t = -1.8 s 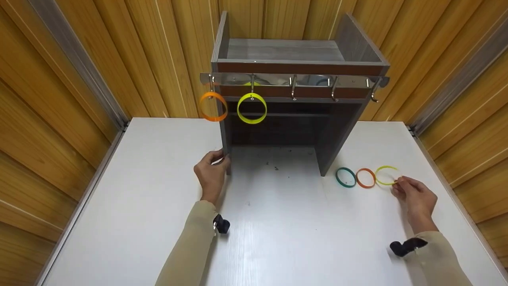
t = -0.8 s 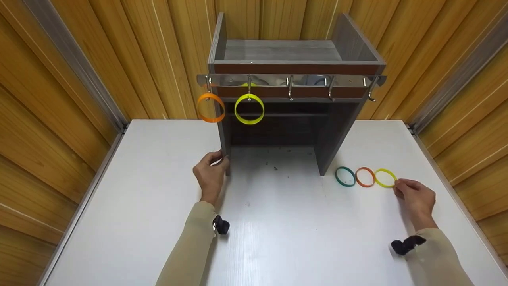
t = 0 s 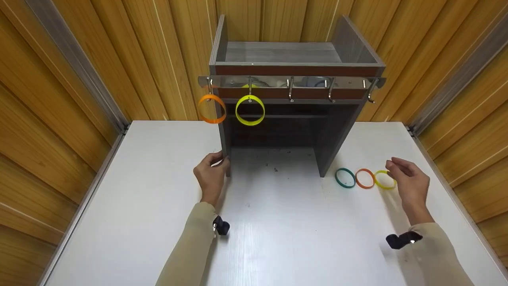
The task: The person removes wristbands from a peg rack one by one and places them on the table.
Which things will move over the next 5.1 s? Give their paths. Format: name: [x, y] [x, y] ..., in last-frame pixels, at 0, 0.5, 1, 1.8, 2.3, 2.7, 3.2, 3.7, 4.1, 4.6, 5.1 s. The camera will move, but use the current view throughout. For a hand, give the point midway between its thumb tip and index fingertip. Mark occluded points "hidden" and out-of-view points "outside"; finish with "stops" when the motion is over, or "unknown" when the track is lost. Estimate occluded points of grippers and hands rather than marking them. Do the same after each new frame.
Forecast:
left hand: [230, 159] [230, 159] [230, 159] [230, 159] [230, 158] [230, 158] [230, 157] [222, 140] [211, 127] [206, 118] [201, 113]
right hand: [393, 164] [375, 154] [358, 152] [341, 153] stops

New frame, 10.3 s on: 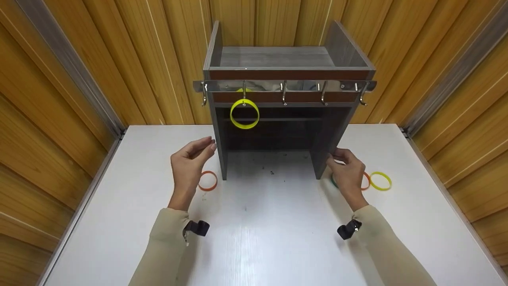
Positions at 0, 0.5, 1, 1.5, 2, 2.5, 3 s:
left hand: [217, 145] [228, 134] [236, 128] [238, 126] [238, 125] [236, 120] [228, 121]

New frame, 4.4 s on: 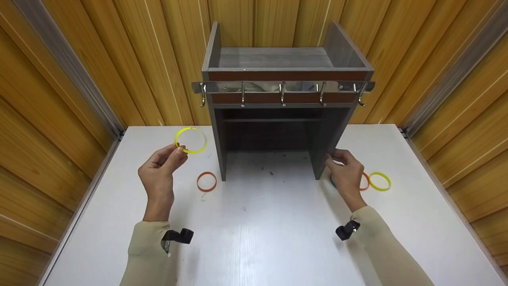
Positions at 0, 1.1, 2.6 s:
yellow silicone wristband: [190, 140] [180, 160] [186, 180]
left hand: [183, 150] [174, 168] [181, 187]

